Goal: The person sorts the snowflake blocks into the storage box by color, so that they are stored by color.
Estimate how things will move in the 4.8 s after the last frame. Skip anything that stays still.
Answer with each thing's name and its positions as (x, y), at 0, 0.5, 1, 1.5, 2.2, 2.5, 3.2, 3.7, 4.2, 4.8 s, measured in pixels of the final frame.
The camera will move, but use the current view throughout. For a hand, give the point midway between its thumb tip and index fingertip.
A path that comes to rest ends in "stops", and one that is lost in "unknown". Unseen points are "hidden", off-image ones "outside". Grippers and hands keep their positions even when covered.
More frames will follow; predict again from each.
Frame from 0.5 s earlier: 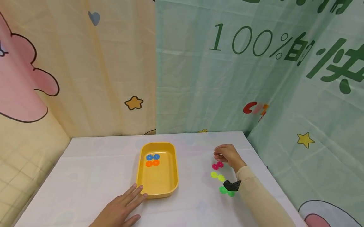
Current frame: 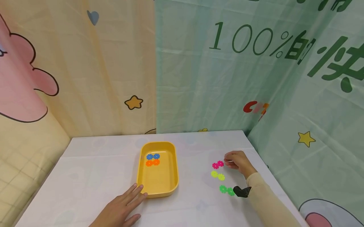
yellow snowflake block: (221, 177) (221, 177) (221, 177) (220, 176) (222, 175) (219, 169) (215, 151) (206, 143) (193, 137) (178, 138)
right hand: (225, 157) (226, 168) (222, 175) (221, 178) (222, 174) (221, 168) (217, 151) (208, 141) (194, 136) (178, 138)

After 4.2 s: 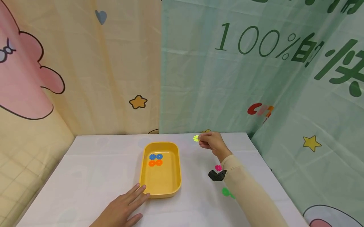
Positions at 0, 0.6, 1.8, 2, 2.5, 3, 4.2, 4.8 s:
yellow snowflake block: (196, 138) (181, 138) (152, 155) (151, 157) (151, 166) (150, 170) stops
right hand: (198, 137) (182, 138) (153, 155) (152, 158) (152, 165) (152, 168) (173, 149) (205, 150)

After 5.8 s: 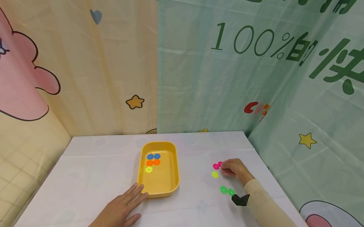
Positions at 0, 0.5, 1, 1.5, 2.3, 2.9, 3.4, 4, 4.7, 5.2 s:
yellow snowflake block: (215, 175) (215, 175) (215, 175) (214, 174) (215, 175) (215, 169) (215, 161) (214, 158) (211, 151) (204, 147)
right hand: (221, 167) (220, 171) (216, 174) (214, 176) (216, 176) (216, 168) (216, 160) (215, 157) (213, 150) (205, 146)

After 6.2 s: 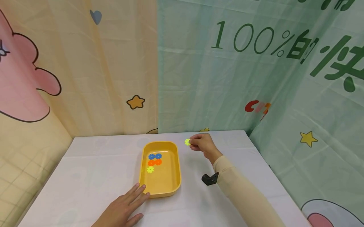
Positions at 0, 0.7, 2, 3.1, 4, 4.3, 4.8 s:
yellow snowflake block: (188, 142) (173, 145) (160, 159) (157, 168) stops
right hand: (188, 141) (173, 144) (160, 158) (159, 169) (161, 158) (176, 150) (212, 149)

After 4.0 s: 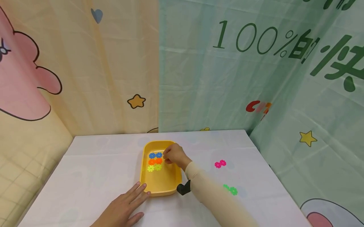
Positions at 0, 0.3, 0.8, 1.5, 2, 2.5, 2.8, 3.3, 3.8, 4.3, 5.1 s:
pink snowflake block: (223, 163) (223, 163) (223, 163) (223, 163) (223, 163) (223, 163) (223, 162) (224, 164) (224, 164) (224, 158) (216, 150)
right hand: (162, 157) (176, 149) (213, 149) (227, 156) (224, 159) (222, 162) (223, 164) (224, 166) (225, 164) (226, 157) (218, 148)

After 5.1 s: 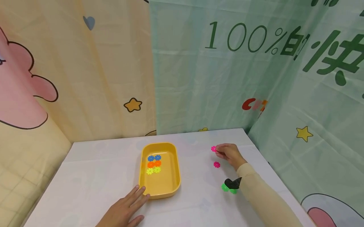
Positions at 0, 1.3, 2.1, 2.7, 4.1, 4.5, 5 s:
pink snowflake block: (214, 149) (176, 146) (153, 162) (149, 173) stops
right hand: (216, 148) (176, 144) (153, 162) (149, 172) (154, 161) (173, 149) (201, 149)

